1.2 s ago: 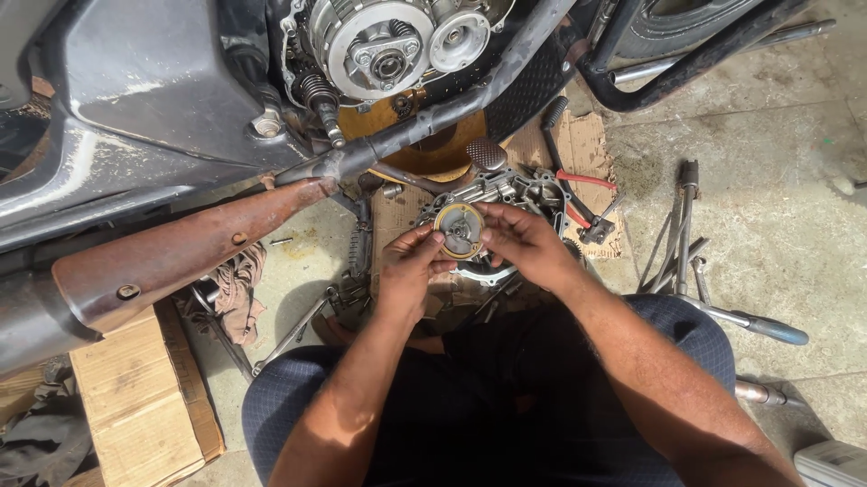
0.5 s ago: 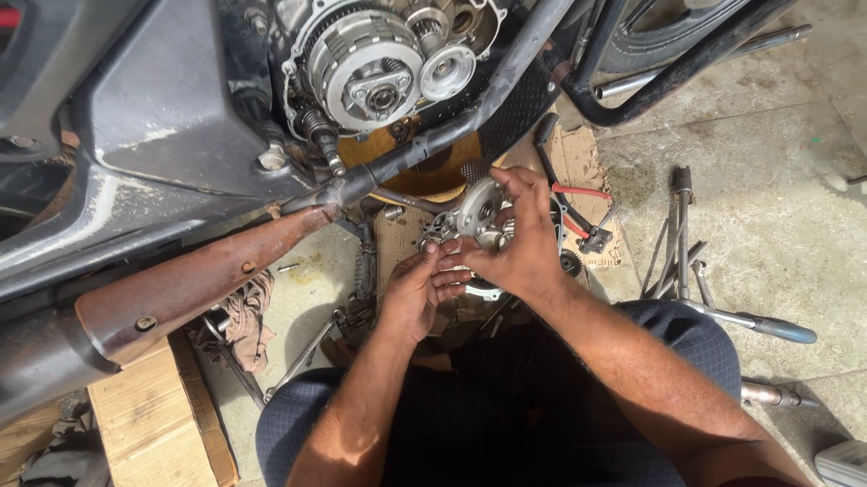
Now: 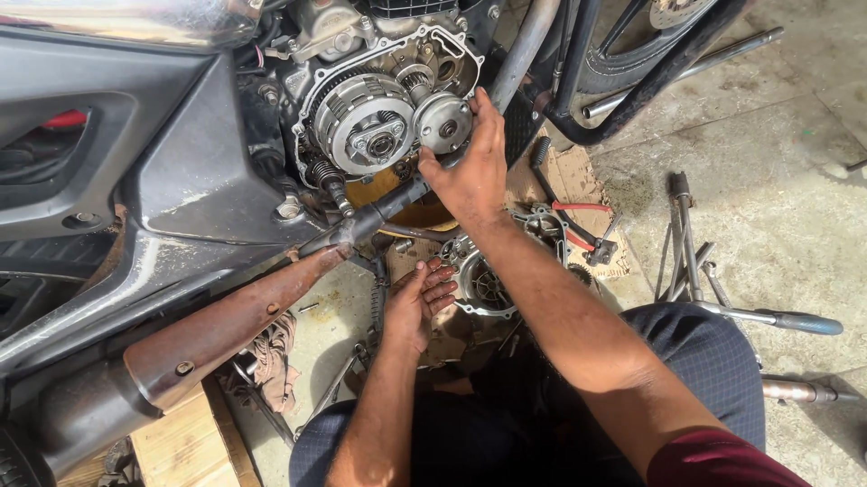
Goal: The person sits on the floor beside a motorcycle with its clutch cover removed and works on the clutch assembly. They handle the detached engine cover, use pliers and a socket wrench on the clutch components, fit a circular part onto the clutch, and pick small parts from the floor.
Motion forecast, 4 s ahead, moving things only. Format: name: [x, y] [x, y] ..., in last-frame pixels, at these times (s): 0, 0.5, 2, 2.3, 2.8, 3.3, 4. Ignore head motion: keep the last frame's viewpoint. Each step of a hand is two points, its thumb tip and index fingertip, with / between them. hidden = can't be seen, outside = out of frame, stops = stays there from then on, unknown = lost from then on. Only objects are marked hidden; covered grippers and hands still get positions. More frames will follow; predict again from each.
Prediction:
left hand: [421, 263]/[440, 263] [427, 263]/[443, 264] [440, 112]/[432, 93] [440, 107]/[430, 92] [446, 107]/[431, 98] [446, 109]/[426, 102] [417, 123]/[413, 94]
right hand: [425, 156]/[483, 90] [419, 150]/[468, 87] [458, 117]/[450, 104] [459, 115]/[451, 102] [462, 109]/[448, 100] [454, 113]/[440, 114] [442, 133]/[440, 122]

